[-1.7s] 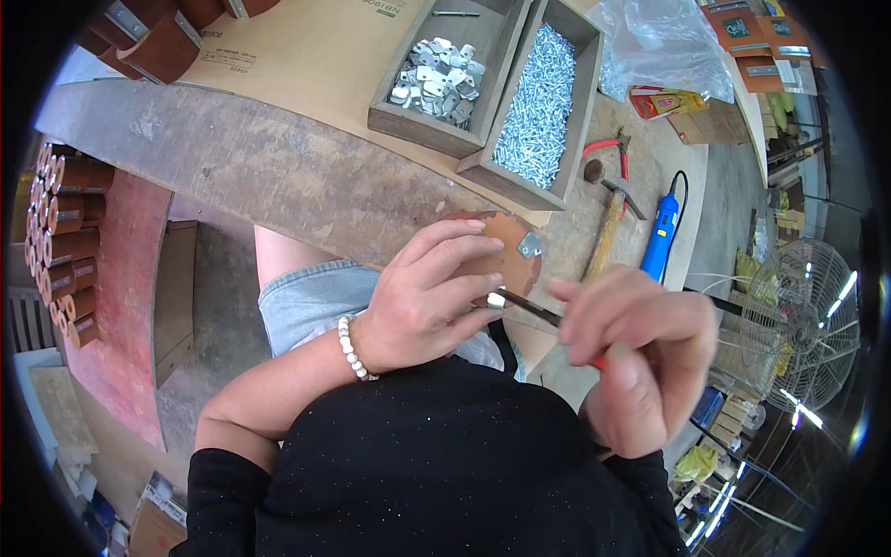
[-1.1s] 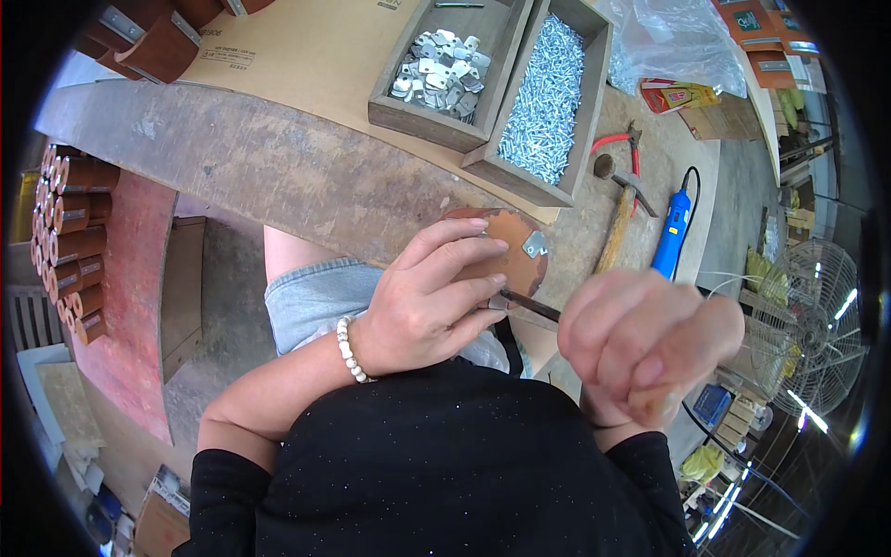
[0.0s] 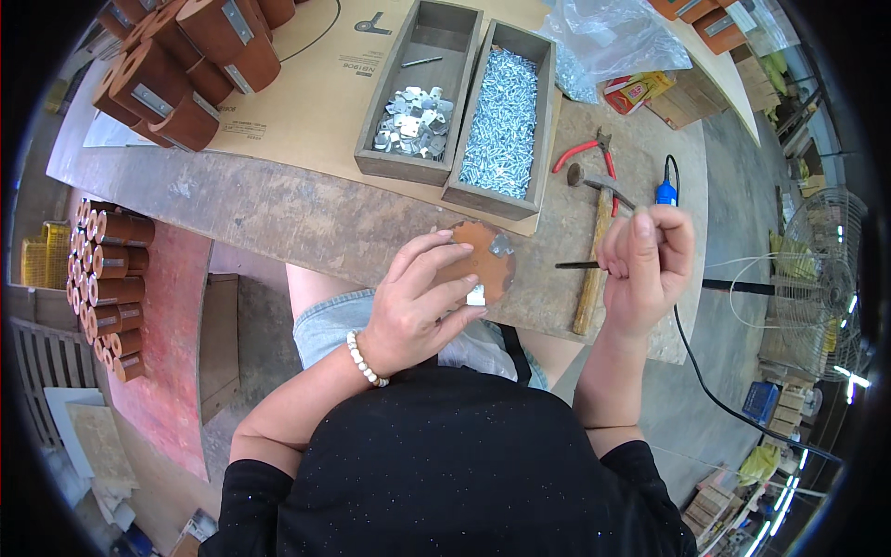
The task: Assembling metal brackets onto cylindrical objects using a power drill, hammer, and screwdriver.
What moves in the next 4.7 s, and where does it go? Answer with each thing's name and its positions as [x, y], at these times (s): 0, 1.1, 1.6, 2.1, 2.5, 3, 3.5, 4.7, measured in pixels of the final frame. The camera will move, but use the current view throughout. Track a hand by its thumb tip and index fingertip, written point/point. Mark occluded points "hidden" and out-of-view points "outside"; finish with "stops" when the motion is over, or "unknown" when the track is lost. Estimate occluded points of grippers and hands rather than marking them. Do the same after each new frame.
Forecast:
brown cylinder with metal fittings: [477, 263] [468, 261] [451, 259] [481, 266] [484, 270] stops
red-handled screwdriver: [596, 265] [540, 241] [540, 241] [638, 289] [595, 308] [536, 309] [530, 311] [464, 275]
wooden-handled hammer: [599, 244] [606, 226] [600, 236] stops
left hand: [472, 312]/[473, 284] [457, 308]/[441, 237] [437, 302]/[412, 252] [478, 311]/[458, 289] [469, 317]/[475, 276] [469, 316]/[477, 278] [466, 318]/[472, 280] [472, 321]/[475, 282]
right hand: [644, 218]/[645, 225] [588, 250]/[595, 248] [562, 260]/[584, 244] [633, 284]/[642, 269] [633, 309]/[639, 274] [628, 312]/[583, 307] [565, 336]/[554, 335] [547, 304]/[545, 282]

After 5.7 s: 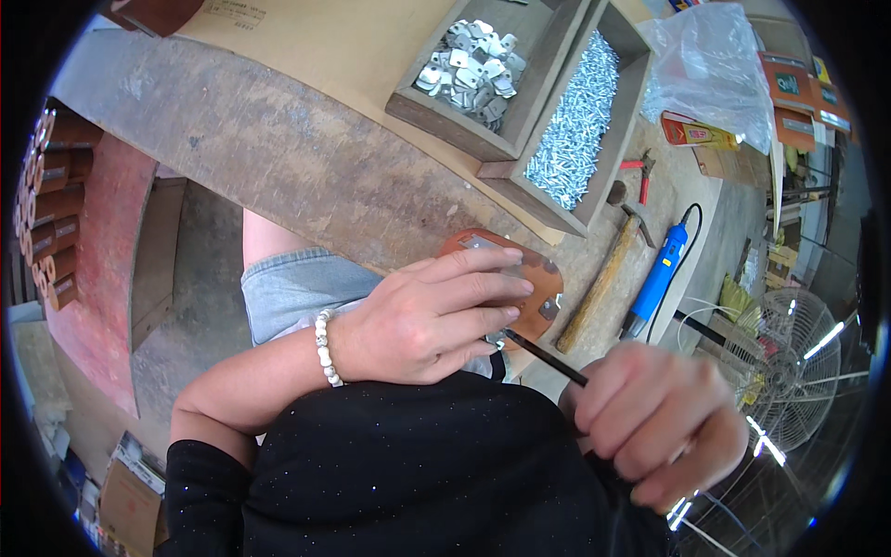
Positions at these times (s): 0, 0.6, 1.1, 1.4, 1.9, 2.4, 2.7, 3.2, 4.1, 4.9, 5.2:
brown cylinder with metal fittings: [512, 285] [517, 293] [509, 290] [507, 289] [501, 285] [529, 301] [529, 303] [540, 318] [562, 291] stops
red-handled screwdriver: [578, 377] [651, 367] [628, 275] [619, 248] [588, 253] stops
wooden-handled hammer: [606, 274] [606, 274] [606, 274] [606, 274] [604, 268] [597, 258] [655, 334] [630, 397] [617, 394] [616, 397] [620, 402]
left hand: [490, 347]/[506, 313] [472, 325]/[509, 298] [489, 300]/[525, 246] [484, 303]/[531, 247] [487, 321]/[528, 238] [522, 328]/[534, 251] [524, 328]/[542, 254] [522, 340]/[585, 285] [523, 326]/[560, 308] [530, 330]/[564, 311] [529, 331]/[562, 309]
right hand: [647, 501]/[658, 479] [718, 361]/[720, 359] [673, 272]/[670, 272] [627, 259]/[626, 252] [583, 273]/[611, 267] [581, 265]/[609, 254] [623, 338]/[648, 323] [588, 410]/[620, 397] [584, 421]/[618, 405] [584, 430]/[625, 408] [587, 432]/[628, 411]

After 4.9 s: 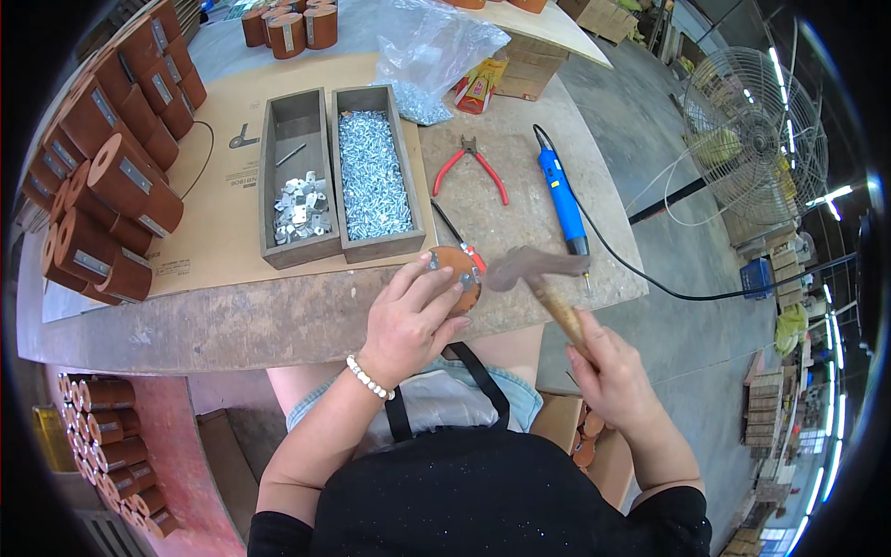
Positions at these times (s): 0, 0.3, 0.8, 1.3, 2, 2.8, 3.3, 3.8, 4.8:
brown cylinder with metal fittings: [451, 278] [451, 279] [451, 280] [450, 280] [445, 279] [436, 283] [431, 283] [436, 283] [440, 283]
wooden-handled hammer: [557, 306] [559, 305] [539, 291] [542, 290] [504, 181] [497, 175] [501, 181] stops
left hand: [458, 322]/[458, 289] [458, 323]/[456, 289] [458, 324]/[457, 290] [457, 324]/[456, 291] [460, 317]/[444, 277] [440, 326]/[437, 278] [441, 324]/[418, 269] [452, 330]/[403, 259] [432, 331]/[421, 246]
right hand: [573, 354]/[579, 307] [572, 353]/[579, 306] [566, 334]/[571, 283] [562, 331]/[569, 286] [489, 177]/[493, 176] [485, 164]/[501, 154] [437, 282]/[464, 249] [480, 267]/[475, 260] [474, 266]/[469, 259]

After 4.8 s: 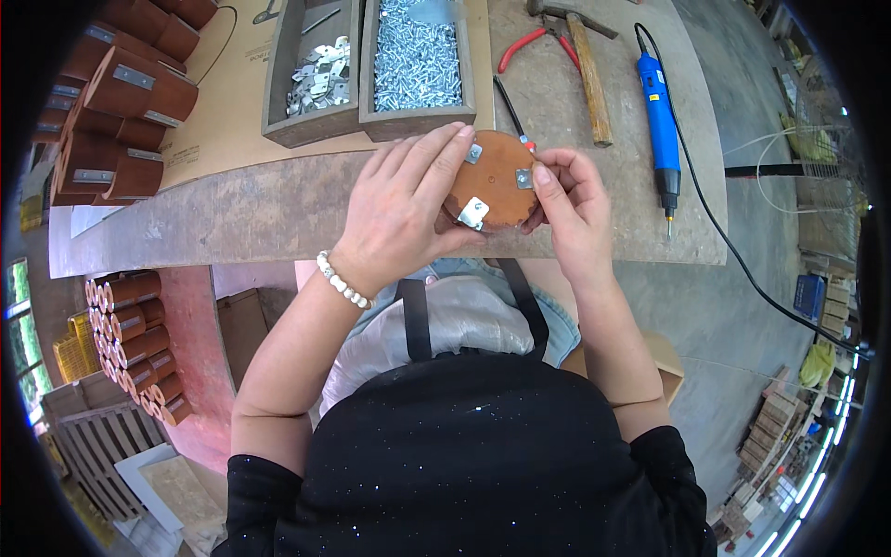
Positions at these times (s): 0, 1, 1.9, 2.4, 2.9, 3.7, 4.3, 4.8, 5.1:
brown cylinder with metal fittings: [490, 181] [488, 185] [342, 88] outside outside outside stops
brown cylinder with metal fittings: [125, 85] [125, 85] [125, 85] [125, 85] [125, 85] [125, 85] [123, 75] [338, 160] [425, 218]
left hand: [468, 240]/[467, 128] [478, 248]/[482, 188] [386, 174]/[279, 39] outside outside unknown
right hand: [538, 169]/[533, 158] [555, 201]/[564, 186] [556, 197]/[560, 187] [541, 212]/[543, 205] [548, 239]/[548, 235] [552, 196]/[550, 195] [563, 177]/[564, 172] [433, 241]/[465, 106] [419, 271]/[436, 153]

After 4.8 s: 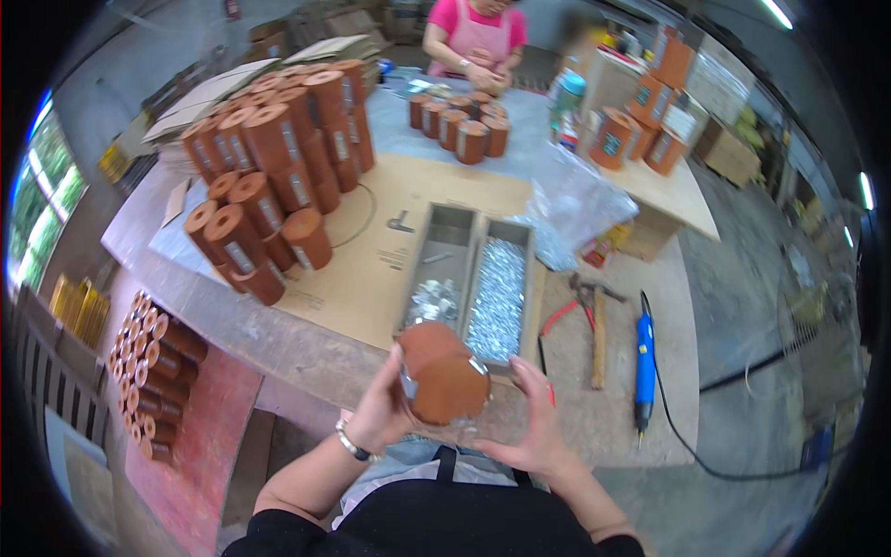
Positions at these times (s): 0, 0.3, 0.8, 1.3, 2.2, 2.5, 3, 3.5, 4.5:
brown cylinder with metal fittings: [441, 373] [475, 420] [478, 415] [478, 405] [501, 410] stops
blue corded electric screwdriver: [645, 369] [645, 369] [645, 369] [645, 369] [689, 384] [692, 400] [690, 406] [687, 410] [682, 414]
left hand: [385, 344]/[427, 342] [442, 403]/[434, 382] [473, 446]/[459, 389] [472, 437]/[457, 386] [557, 452]/[576, 394] [561, 451]/[567, 408] [535, 427]/[529, 422] [566, 431]/[563, 423] [566, 430]/[569, 418]
right hand: [484, 434]/[522, 368] [465, 451]/[495, 385] [464, 444]/[495, 386] [602, 383]/[616, 366] [716, 380]/[707, 335] [733, 397]/[724, 352] [731, 404]/[725, 363] [726, 408]/[719, 369] [721, 409]/[713, 373]

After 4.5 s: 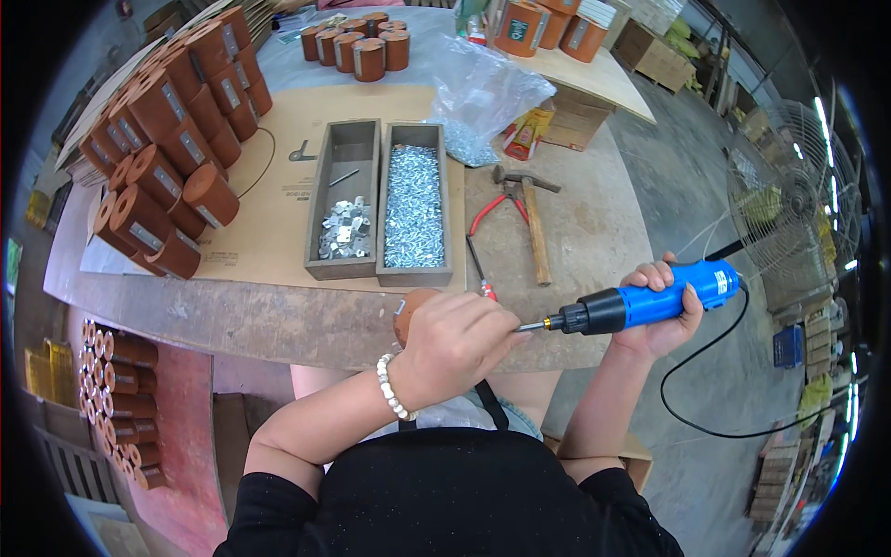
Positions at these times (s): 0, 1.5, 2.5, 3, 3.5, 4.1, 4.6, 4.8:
blue corded electric screwdriver: [647, 301] [662, 317] [633, 320] [638, 339] [620, 362] [638, 337] [648, 344] [644, 345]
small silver screw: hidden hidden [453, 323] [458, 336] [459, 355] [461, 331] [474, 334] [474, 337]
small metal bracket: hidden hidden hidden hidden hidden hidden [344, 214] [402, 306]
left hand: [514, 334]/[513, 319] [428, 240]/[424, 238] [450, 333]/[447, 324] [452, 344]/[451, 335] [456, 366]/[460, 355] [333, 226]/[341, 217] [336, 221]/[339, 217] [383, 301]/[391, 292]
right hand: [692, 292]/[674, 252] [704, 310]/[692, 261] [695, 324]/[688, 244] [699, 353]/[699, 254] [667, 394]/[690, 280] [680, 342]/[685, 260] [689, 353]/[696, 273] [692, 355]/[696, 274]

